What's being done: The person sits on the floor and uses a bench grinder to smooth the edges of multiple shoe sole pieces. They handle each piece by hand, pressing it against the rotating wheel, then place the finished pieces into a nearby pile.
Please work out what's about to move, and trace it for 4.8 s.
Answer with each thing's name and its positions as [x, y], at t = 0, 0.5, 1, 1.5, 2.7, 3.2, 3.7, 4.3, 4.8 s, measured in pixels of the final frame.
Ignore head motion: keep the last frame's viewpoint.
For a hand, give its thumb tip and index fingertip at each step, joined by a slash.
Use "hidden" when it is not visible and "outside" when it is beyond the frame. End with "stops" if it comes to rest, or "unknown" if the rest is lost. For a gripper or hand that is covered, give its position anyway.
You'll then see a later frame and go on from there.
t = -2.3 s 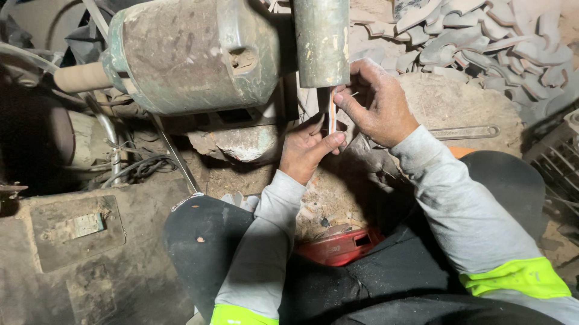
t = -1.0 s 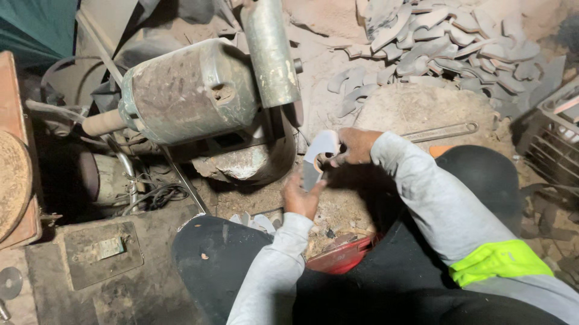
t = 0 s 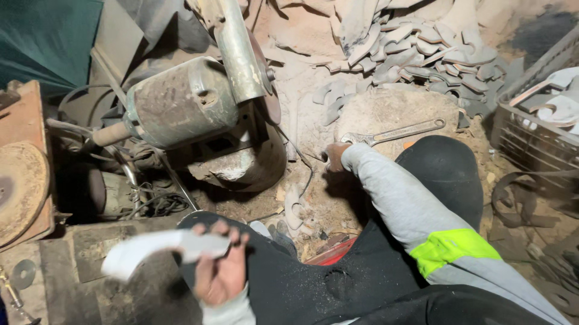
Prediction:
curved grey shoe sole piece: [292, 206] [292, 206] [293, 192] [297, 198] [301, 132] [298, 131] [308, 150] [300, 131] [301, 131]
left hand: [209, 257]/[203, 231] [257, 229]/[260, 210] [303, 203]/[291, 200] [314, 206]/[299, 202] [309, 148]/[315, 151] [299, 138]/[307, 141] [312, 173]/[308, 169] [346, 146]/[351, 147] [352, 142]/[351, 156]
right hand: [326, 169]/[325, 161] [323, 172]/[323, 164] [315, 177]/[316, 172] [314, 177]/[313, 174] [291, 104]/[292, 100] [286, 92]/[290, 90] [305, 131]/[305, 116] [298, 111]/[299, 107] [297, 113]/[300, 110]

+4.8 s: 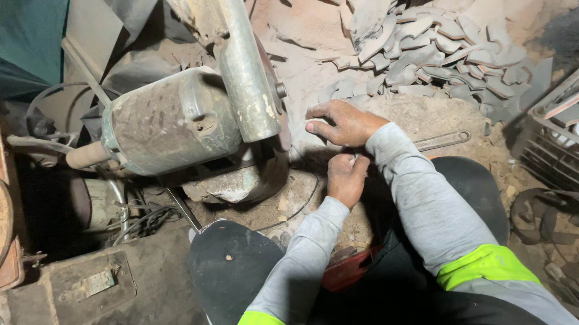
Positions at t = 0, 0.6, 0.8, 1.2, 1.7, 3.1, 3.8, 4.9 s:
curved grey shoe sole piece: [309, 143] [306, 141] [307, 143] [306, 145] [306, 140] [307, 140] [316, 156] [328, 145]
left hand: [367, 157]/[365, 171] [310, 166]/[308, 155] [310, 171]/[302, 155] [332, 173]/[326, 154] [335, 157]/[346, 159] [338, 160]/[349, 161] [346, 179]/[353, 177] [342, 176]/[331, 164]
right hand: [307, 127]/[309, 122] [303, 125]/[305, 108] [312, 131]/[312, 125] [312, 124]/[318, 126] [299, 119]/[300, 115] [298, 118]/[301, 112] [303, 138]/[305, 128] [317, 135]/[321, 124]

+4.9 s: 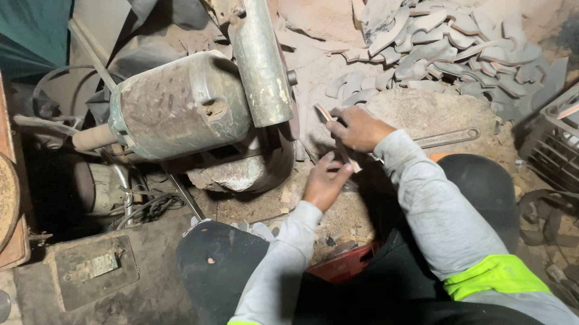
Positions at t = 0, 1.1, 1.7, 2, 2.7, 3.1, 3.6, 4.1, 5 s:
curved grey shoe sole piece: [337, 137] [355, 80] [312, 108] [308, 100] [306, 104] [330, 143] [324, 123] [325, 127] [316, 108]
left hand: [350, 168]/[339, 156] [378, 76]/[391, 61] [375, 130]/[380, 122] [337, 153]/[329, 156] [343, 148]/[339, 153] [381, 154]/[375, 153] [325, 161]/[329, 151] [359, 161]/[358, 156] [416, 106]/[417, 104]
right hand: [327, 126]/[331, 116] [322, 113]/[328, 108] [319, 112]/[327, 108] [311, 106]/[317, 99] [310, 107]/[317, 98] [334, 139]/[340, 147] [331, 110]/[331, 118] [319, 110]/[330, 112] [326, 120]/[326, 102]

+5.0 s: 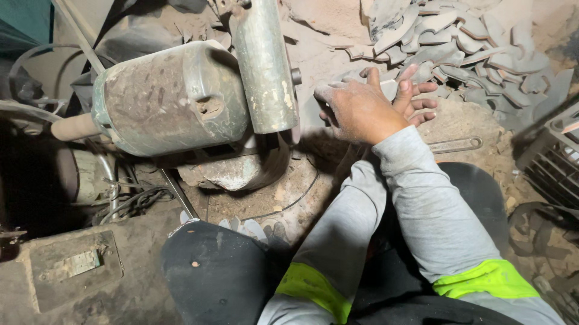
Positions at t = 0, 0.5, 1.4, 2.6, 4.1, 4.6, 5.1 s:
curved grey shoe sole piece: [317, 107] [311, 110] [308, 87] [317, 171] [305, 108] [305, 114] [311, 149]
left hand: [419, 111]/[420, 108] [364, 162]/[365, 162] [332, 144]/[332, 144] [311, 181]/[307, 180] [314, 144]/[310, 130] [313, 148]/[309, 132] [327, 183]/[312, 159]
right hand: [327, 121]/[327, 102] [317, 108]/[328, 98] [303, 95]/[315, 84] [327, 157]/[330, 153] [308, 122]/[310, 101] [307, 125]/[309, 107] [318, 162]/[318, 144]

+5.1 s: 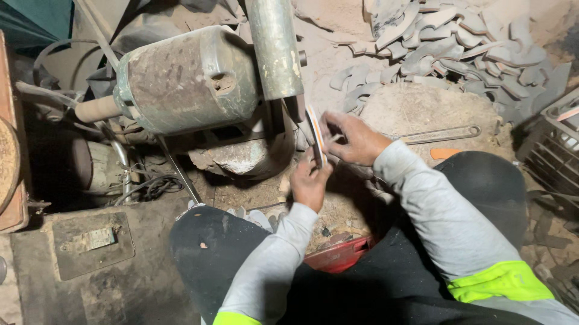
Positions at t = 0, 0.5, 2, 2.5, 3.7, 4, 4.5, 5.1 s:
curved grey shoe sole piece: [315, 135] [314, 113] [311, 117] [311, 122] [325, 135] [318, 125] [333, 143] [330, 119]
left hand: [330, 169]/[316, 147] [325, 149]/[314, 126] [320, 135]/[317, 121] [321, 152]/[311, 131] [311, 163]/[299, 139] [326, 164]/[308, 141] [325, 172]/[316, 148] [340, 158]/[325, 134]
right hand: [322, 146]/[322, 129] [320, 125]/[321, 107] [315, 106]/[316, 88] [314, 121]/[316, 106] [337, 146]/[323, 118] [324, 136]/[320, 117] [339, 148]/[330, 117] [339, 119]/[334, 103]

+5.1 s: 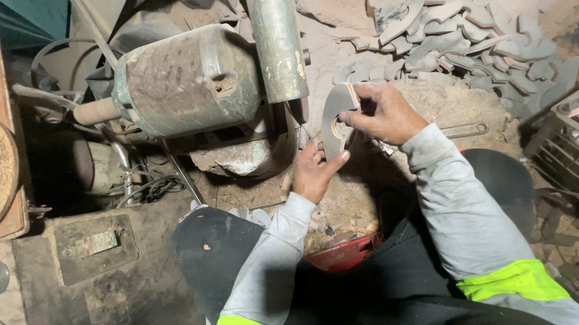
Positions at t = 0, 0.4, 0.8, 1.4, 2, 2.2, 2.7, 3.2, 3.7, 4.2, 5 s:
curved grey shoe sole piece: [334, 117] [326, 109] [317, 115] [324, 105] [318, 123] [324, 127] [318, 118] [318, 128] [321, 111] [323, 146] [322, 138]
left hand: [345, 157]/[329, 132] [331, 149]/[320, 122] [320, 142]/[318, 122] [325, 146]/[325, 129] [323, 158]/[320, 136] [325, 160]/[310, 135] [321, 142]/[322, 126] [324, 163]/[325, 145] [325, 152]/[319, 127] [332, 174]/[324, 151] [321, 168]/[303, 144]
right hand: [344, 117]/[338, 101] [328, 118]/[329, 101] [319, 114]/[321, 97] [322, 115]/[326, 96] [317, 129]/[322, 116] [325, 138]/[328, 116] [320, 113]/[325, 95] [323, 135]/[326, 125] [324, 116]/[328, 103] [325, 150]/[320, 134] [337, 149]/[333, 132]

